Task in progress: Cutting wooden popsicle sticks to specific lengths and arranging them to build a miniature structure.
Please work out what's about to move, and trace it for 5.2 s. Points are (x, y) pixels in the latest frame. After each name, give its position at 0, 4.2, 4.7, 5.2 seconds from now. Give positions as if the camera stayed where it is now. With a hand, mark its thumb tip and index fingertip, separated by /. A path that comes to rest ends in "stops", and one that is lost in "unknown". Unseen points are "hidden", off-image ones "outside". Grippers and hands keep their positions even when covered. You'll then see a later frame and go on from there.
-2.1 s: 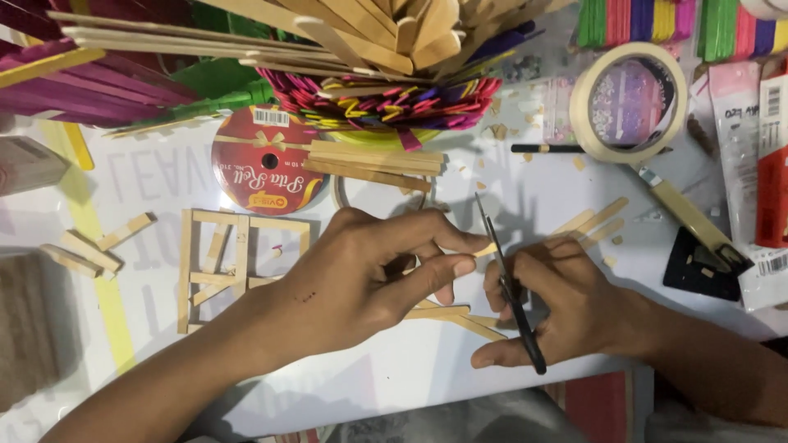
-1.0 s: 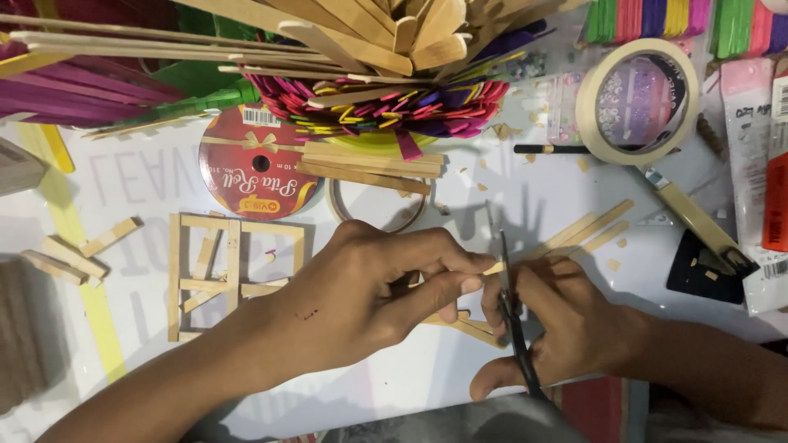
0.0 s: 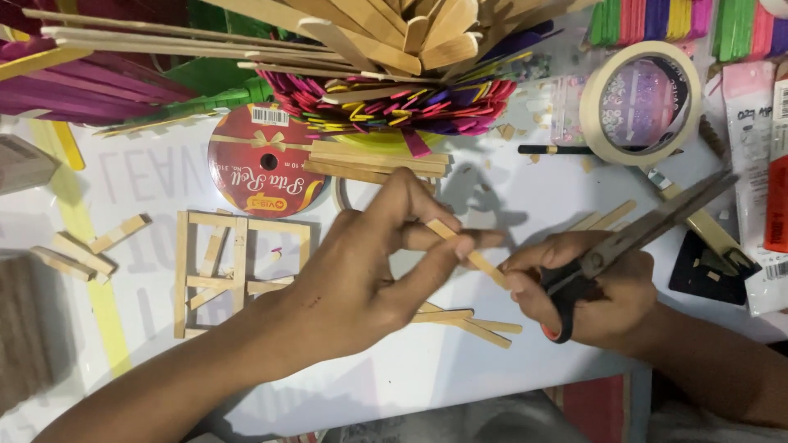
black-handled scissors: (603, 258) (457, 314) (461, 307) (470, 295)
plain wooden popsicle stick: (470, 255) (504, 296) (501, 278) (486, 240)
left hand: (466, 247)/(440, 232) (462, 288)/(481, 277) (458, 274)/(483, 265) (455, 254)/(472, 257)

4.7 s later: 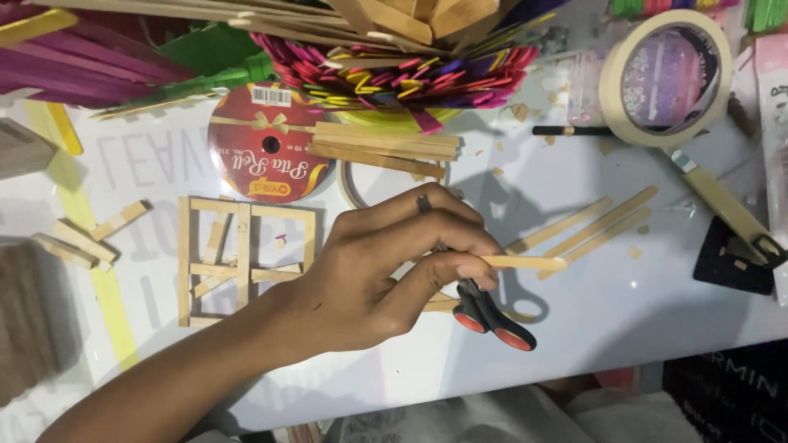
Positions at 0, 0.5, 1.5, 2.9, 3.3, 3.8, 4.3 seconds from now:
black-handled scissors: (474, 293) (484, 280) (462, 301) (529, 285) (522, 291) (517, 282) (535, 263)
plain wooden popsicle stick: (517, 262) (495, 218) (449, 229) (473, 242) (477, 252) (477, 249) (505, 220)
left hand: (471, 258)/(497, 248) (468, 236)/(485, 241) (432, 258)/(442, 240) (456, 262)/(477, 242) (459, 263)/(479, 268) (461, 258)/(478, 264) (490, 229)/(502, 246)

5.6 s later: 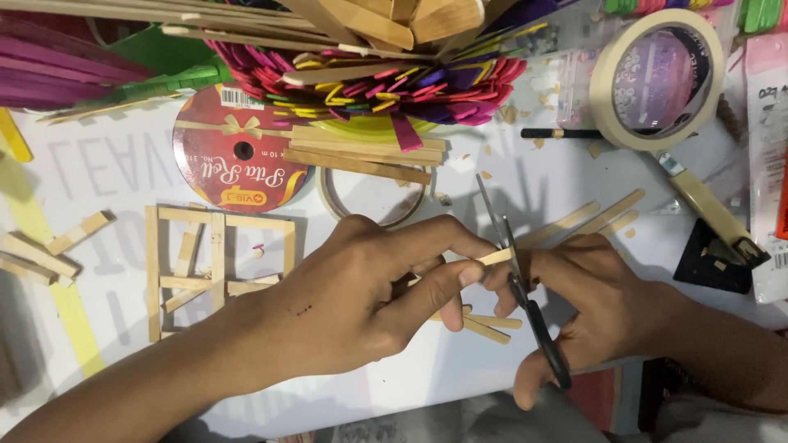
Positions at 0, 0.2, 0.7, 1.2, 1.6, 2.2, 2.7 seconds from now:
black-handled scissors: (522, 289) (519, 286) (523, 284) (619, 256) (620, 264) (599, 288) (537, 276)
plain wooden popsicle stick: (492, 258) (490, 258) (496, 267) (454, 227) (359, 180) stops
plain wooden popsicle stick: (426, 319) (426, 319) (426, 319) (426, 319) (426, 319) (504, 336) (510, 268)
left hand: (472, 270)/(498, 275) (472, 271)/(497, 272) (477, 280)/(507, 278) (447, 228)/(447, 230) (450, 264)/(457, 237) (477, 339)/(495, 320) (479, 281)/(507, 249)
right hand: (526, 413)/(505, 300) (519, 404)/(500, 289) (505, 377)/(511, 279) (535, 348)/(556, 249) (538, 351)/(561, 249) (528, 369)/(611, 264) (533, 387)/(521, 271)

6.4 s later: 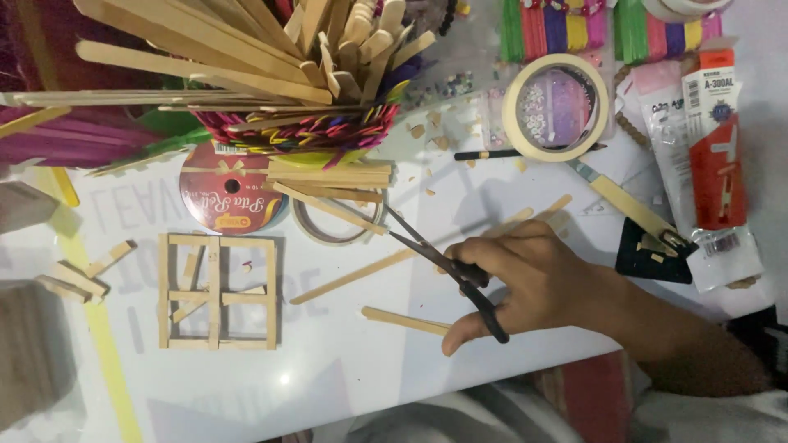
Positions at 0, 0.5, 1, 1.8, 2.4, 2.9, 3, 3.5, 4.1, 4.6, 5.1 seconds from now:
black-handled scissors: (449, 267) (445, 268) (458, 270) (459, 270) (459, 280) (461, 279) (465, 277) (497, 259) (517, 269) (474, 263) (464, 274)
plain wooden popsicle stick: (353, 277) (349, 274) (370, 265) (405, 235) (415, 249) (416, 257) (417, 256) (420, 269) (455, 296) (389, 239) (398, 248)
right hand: (448, 360)/(459, 258) (443, 361)/(457, 263) (453, 359)/(450, 269) (462, 364)/(450, 283) (445, 377)/(444, 285) (438, 363)/(448, 286) (439, 361)/(453, 287) (443, 305)/(456, 274) (455, 300)/(470, 269) (462, 363)/(459, 278) (453, 373)/(451, 285)

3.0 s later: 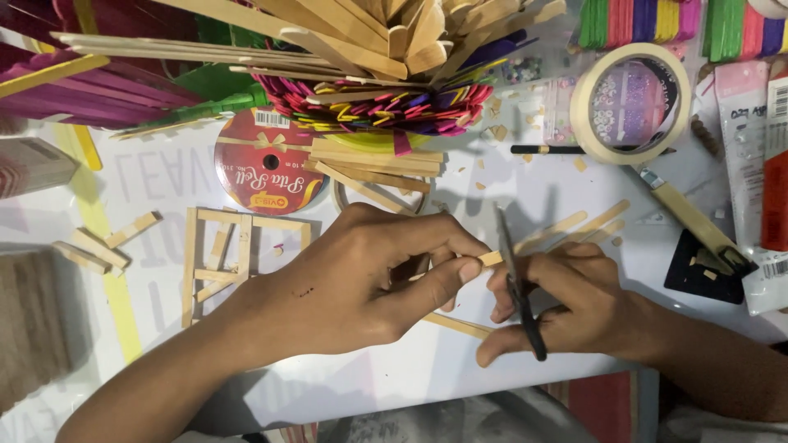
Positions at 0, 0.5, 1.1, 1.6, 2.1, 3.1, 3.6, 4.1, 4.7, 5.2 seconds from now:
black-handled scissors: (516, 281) (551, 264) (575, 277) (532, 268) (521, 279) (520, 278) (520, 276) (519, 278) (586, 262) (629, 251)
plain wooden popsicle stick: (488, 260) (474, 270) (504, 299) (453, 238) (457, 249) (459, 262) (460, 261) (461, 262) (459, 236) (382, 168)
left hand: (471, 268)/(485, 272) (471, 265)/(495, 236) (469, 315)/(495, 291) (390, 283)/(479, 234) (405, 272)/(495, 236) (414, 277)/(505, 244) (412, 274)/(505, 244) (414, 277)/(504, 246) (434, 253)/(483, 223) (380, 198)/(385, 195)
right hand: (481, 366)/(501, 290) (487, 307)/(503, 275) (502, 303)/(522, 273) (516, 375)/(511, 282) (507, 385)/(503, 289) (501, 386)/(506, 280) (501, 383)/(502, 282) (491, 382)/(501, 281) (520, 356)/(530, 264) (544, 338)/(565, 236)

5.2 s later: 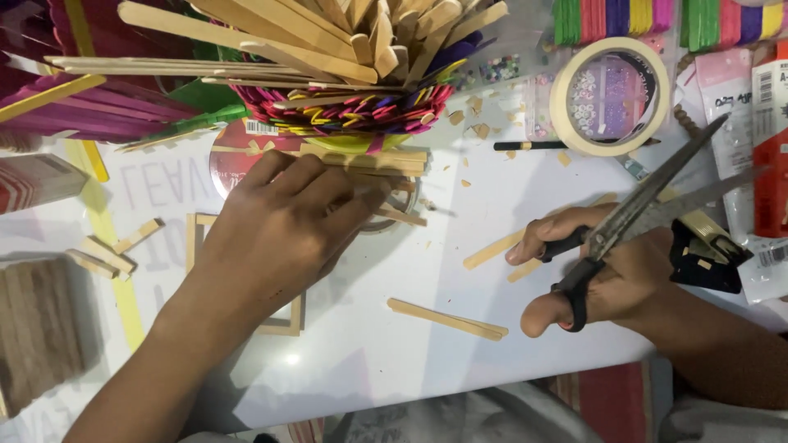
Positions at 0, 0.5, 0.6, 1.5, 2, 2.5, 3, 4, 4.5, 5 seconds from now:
black-handled scissors: (603, 242) (602, 256) (602, 254) (593, 256) (595, 257) (606, 245) (590, 238) (532, 248) (519, 253) (516, 250)
plain wooden popsicle stick: (396, 214) (397, 221) (400, 221) hidden hidden (353, 213) stops
plain wooden popsicle stick: (369, 171) hidden hidden hidden hidden (351, 207) stops
plain wooden popsicle stick: (445, 319) (445, 319) (445, 319) (445, 319) (445, 319) (490, 324) (463, 297) (446, 287) (434, 302) (449, 289)
plain wooden popsicle stick: (470, 322) (470, 322) (470, 322) (470, 322) (470, 322) (468, 307) (467, 294) (451, 283) (440, 289) hidden
left hand: (364, 199)/(368, 196) (364, 200)/(366, 209) (370, 199)/(377, 201) (438, 137)/(388, 167) (460, 132)/(414, 194) (460, 307)/(458, 323) (408, 295)/(431, 295) (398, 286)/(418, 290) (415, 290)/(420, 281) (392, 295)/(410, 304)
right hand: (524, 330)/(543, 230) (525, 350)/(543, 246) (521, 347)/(545, 241) (514, 345)/(539, 246) (518, 346)/(542, 243) (527, 336)/(549, 236) (522, 332)/(537, 234) (498, 336)/(499, 250) (483, 339)/(491, 259) (492, 339)/(492, 256)

